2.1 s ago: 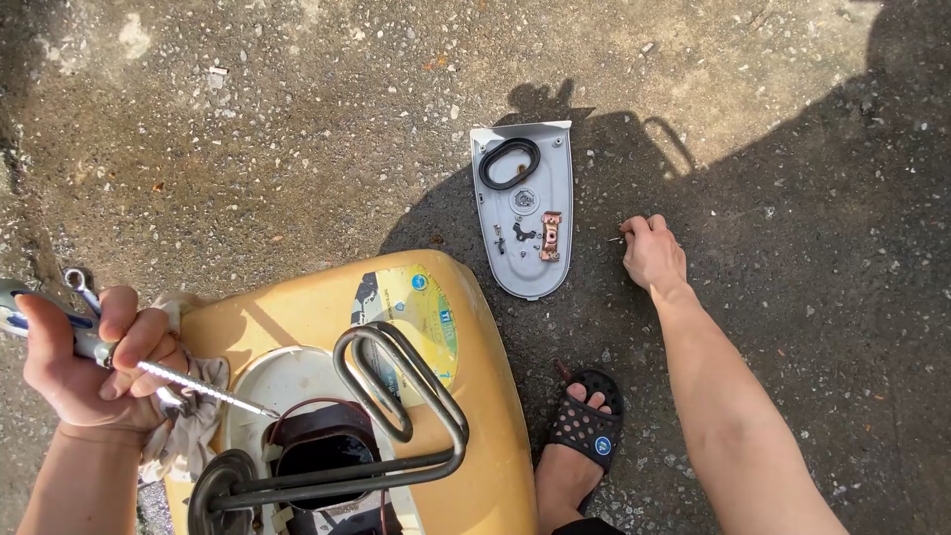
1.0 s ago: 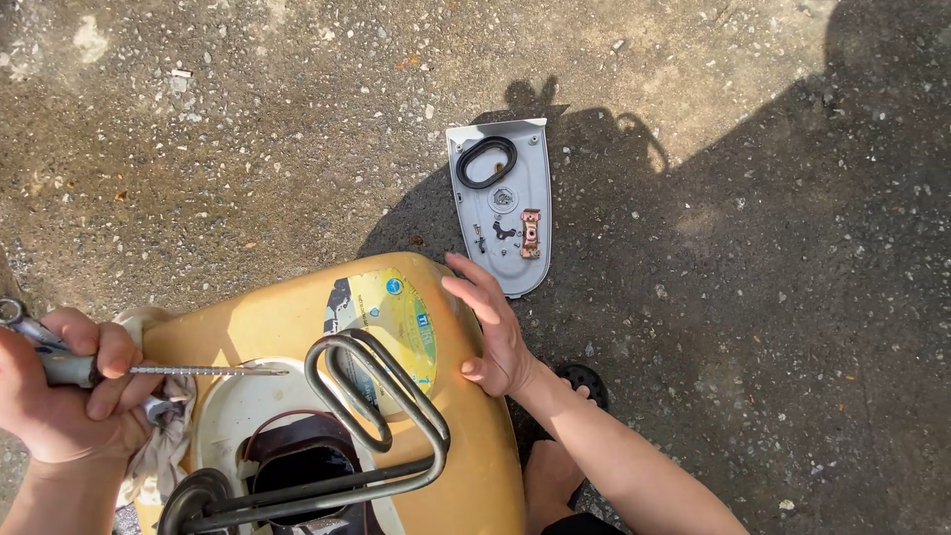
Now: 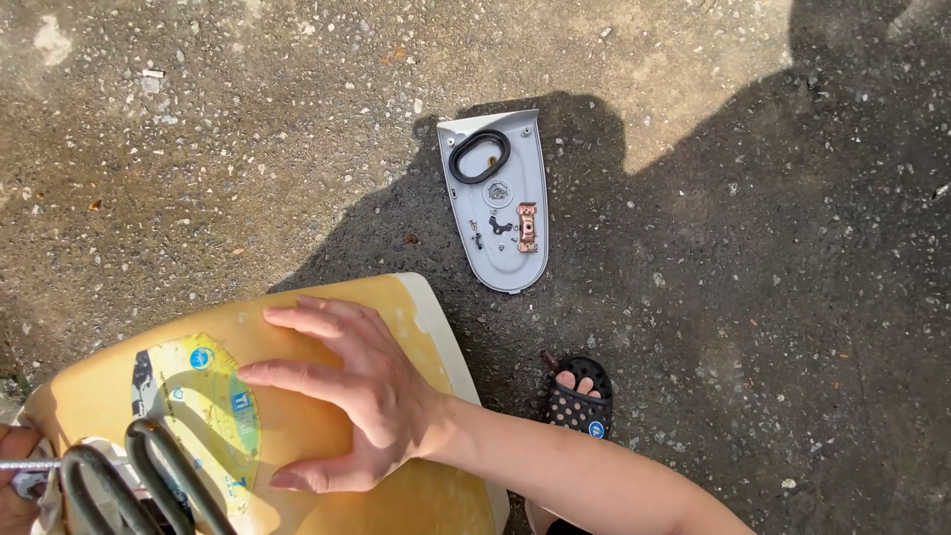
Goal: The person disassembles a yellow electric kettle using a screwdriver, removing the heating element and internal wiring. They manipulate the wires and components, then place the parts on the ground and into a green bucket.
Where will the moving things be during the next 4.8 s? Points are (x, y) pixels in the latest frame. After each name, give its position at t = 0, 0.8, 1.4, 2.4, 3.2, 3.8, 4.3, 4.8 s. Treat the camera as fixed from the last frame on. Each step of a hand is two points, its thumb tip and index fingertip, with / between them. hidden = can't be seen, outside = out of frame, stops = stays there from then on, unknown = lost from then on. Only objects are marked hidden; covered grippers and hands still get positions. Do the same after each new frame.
screwdriver with grey and blue handle: (27, 467) (55, 440) hidden hidden hidden hidden hidden hidden
looped metal heating element: (141, 487) (141, 487) outside (772, 443) outside stops
white patterned cloth: (125, 523) (125, 523) (125, 523) (125, 523) (125, 523) outside outside outside
left hand: (48, 480)/(56, 460) outside/(102, 405) unknown
right hand: (283, 479)/(253, 374) (549, 436)/(498, 354) (415, 506)/(417, 459) (703, 405)/(711, 355) (366, 405)/(358, 373) (133, 459)/(93, 465) unknown

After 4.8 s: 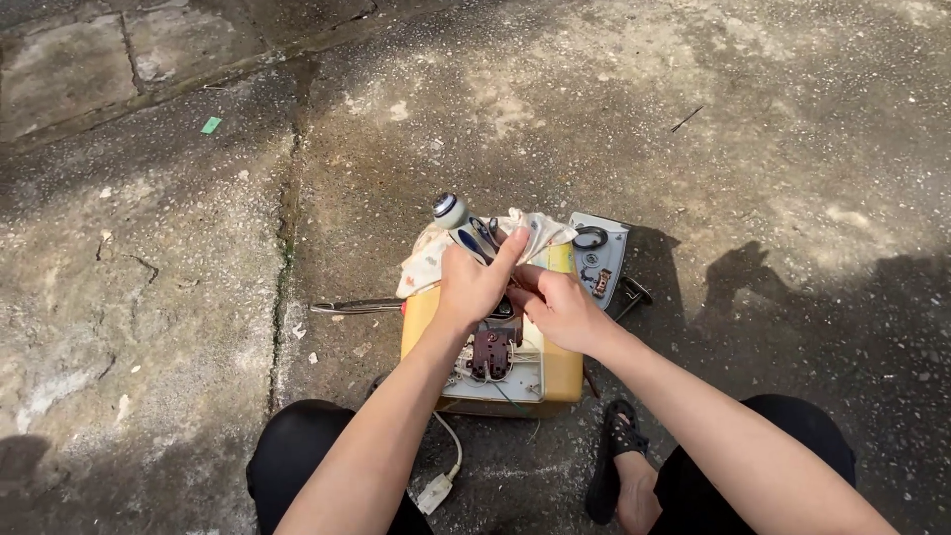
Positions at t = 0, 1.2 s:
screwdriver with grey and blue handle: (475, 242) (612, 189)
small silver wrench: (495, 235) (463, 317)
left hand: (521, 230)/(512, 253) (450, 335)/(445, 335)
right hand: (508, 289)/(515, 305) (627, 210)/(592, 216)

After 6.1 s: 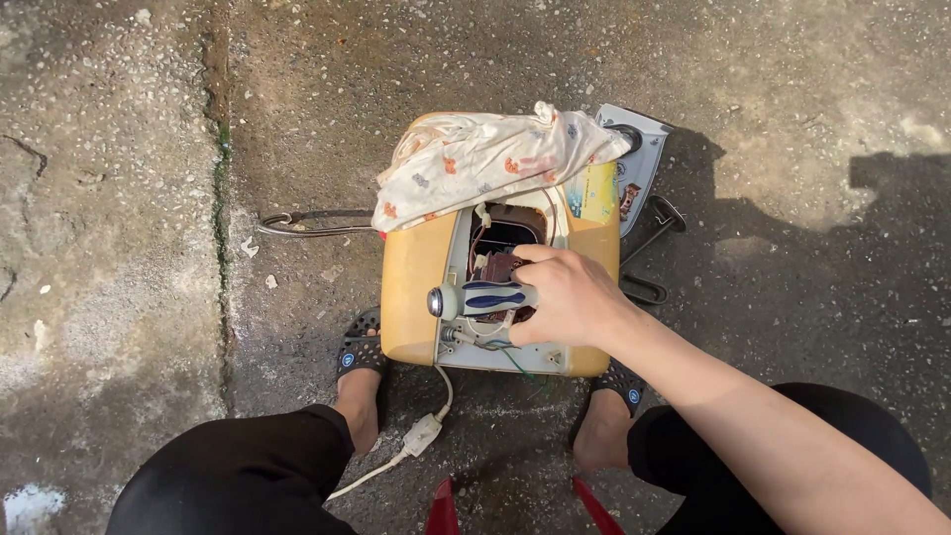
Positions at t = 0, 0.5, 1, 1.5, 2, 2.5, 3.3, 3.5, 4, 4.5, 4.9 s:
screwdriver with grey and blue handle: (498, 299) (606, 228) (749, 255) (845, 218) (686, 186) (914, 94) (913, 101) (785, 117) (618, 266) (708, 211) (734, 218)
maroon thermostat with wires: (499, 278) (576, 262) (682, 303) (719, 336) (661, 302) (679, 172) (739, 216) (674, 229) (595, 270) (632, 276) (668, 282)
right hand: (519, 326)/(536, 304) (592, 296)/(593, 211) (693, 359)/(761, 336) (702, 387)/(749, 343) (714, 232)/(662, 308) (890, 108)/(783, 198) (743, 161)/(722, 192) (641, 225)/(681, 194) (603, 316)/(646, 271) (652, 281)/(655, 222) (712, 256)/(663, 213)

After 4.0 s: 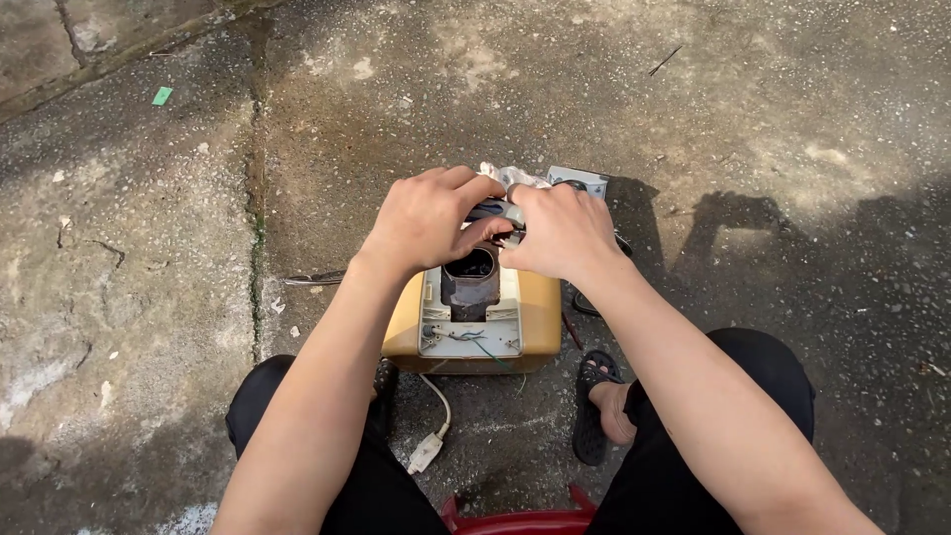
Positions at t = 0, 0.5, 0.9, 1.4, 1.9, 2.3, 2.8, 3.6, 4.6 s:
screwdriver with grey and blue handle: (505, 217) (552, 182) (541, 171) (401, 138) (490, 198) (483, 209) (483, 227) (477, 217) (487, 225)
maroon thermostat with wires: (498, 226) (512, 220) (525, 214) (569, 161) (564, 172) (582, 164) (578, 162) (584, 154) (573, 182)
left hand: (502, 222)/(492, 194) (514, 224)/(511, 203) (517, 208)/(523, 192) (391, 139)/(398, 92) (456, 225)/(487, 188) (452, 231)/(486, 196) (476, 247)/(506, 215) (452, 237)/(484, 200) (459, 244)/(494, 220)
right hand: (506, 251)/(531, 225) (537, 231)/(520, 189) (550, 201)/(504, 172) (562, 154)/(567, 114) (597, 99)/(560, 132) (632, 82)/(562, 118) (621, 89)/(568, 118) (616, 94)/(557, 120) (570, 106)/(555, 166)

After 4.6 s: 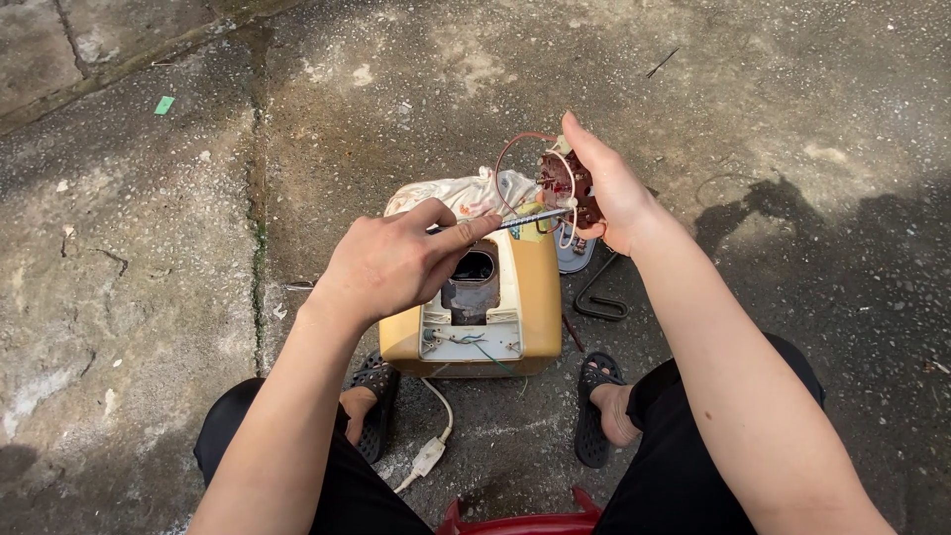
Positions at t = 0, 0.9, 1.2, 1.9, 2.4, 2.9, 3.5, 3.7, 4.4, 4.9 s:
screwdriver with grey and blue handle: (483, 229) (497, 258) (503, 282) (493, 221) (476, 202) (484, 192) (478, 177) (457, 182) (394, 167) (412, 174)
maroon thermostat with wires: (568, 186) (565, 190) (568, 189) (603, 165) (586, 179) (598, 176) (580, 168) (560, 176) (511, 181) (520, 193)
left hand: (456, 248)/(490, 224) (494, 272)/(518, 245) (506, 284)/(530, 264) (407, 204)/(449, 188) (396, 170)/(406, 180) (424, 171)/(418, 198) (421, 173)/(417, 147) (397, 134)/(405, 164) (353, 151)/(321, 120) (392, 167)/(363, 125)
right hand: (563, 110)/(550, 170) (557, 139)/(553, 164) (568, 152)/(538, 162) (620, 102)/(586, 143) (620, 102)/(573, 148) (635, 105)/(586, 149) (599, 123)/(566, 150) (575, 140)/(549, 160) (523, 152)/(515, 156) (513, 188)/(518, 160)

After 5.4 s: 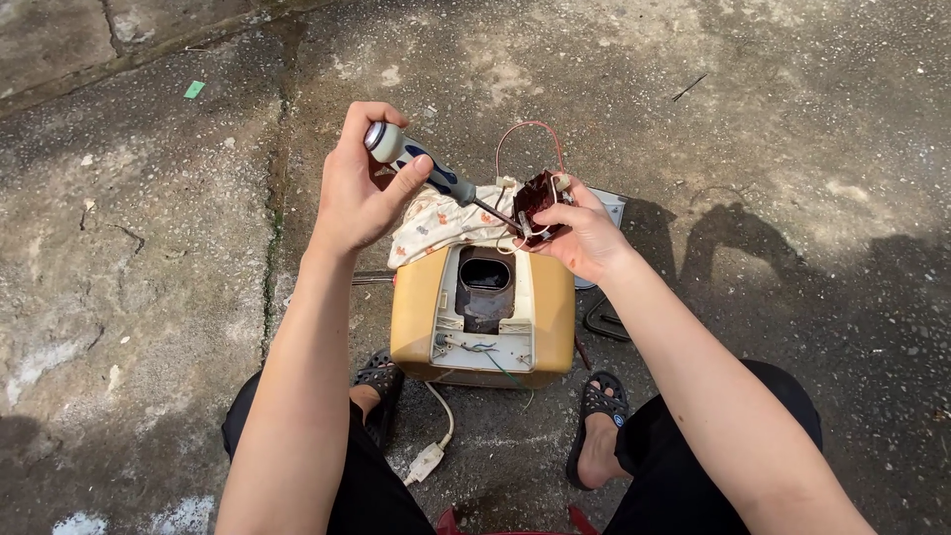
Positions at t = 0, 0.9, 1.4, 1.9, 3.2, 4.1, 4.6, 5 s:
screwdriver with grey and blue handle: (446, 181) (449, 173) (438, 167) (440, 165) (431, 155) (436, 145) (428, 145) (390, 149)
maroon thermostat with wires: (541, 207) (538, 208) (522, 208) (524, 206) (513, 205) (518, 203) stops
left hand: (427, 156)/(396, 122) (442, 164)/(400, 123) (431, 149)/(387, 85) (449, 155)/(388, 91) (470, 156)/(386, 109) (449, 157)/(389, 96) (448, 132)/(390, 110) (395, 118)/(367, 107)
right hand: (535, 219)/(544, 179) (518, 238)/(540, 187) (518, 237)/(526, 189) (521, 232)/(524, 192) (529, 228)/(515, 185) (527, 224)/(520, 176) stops

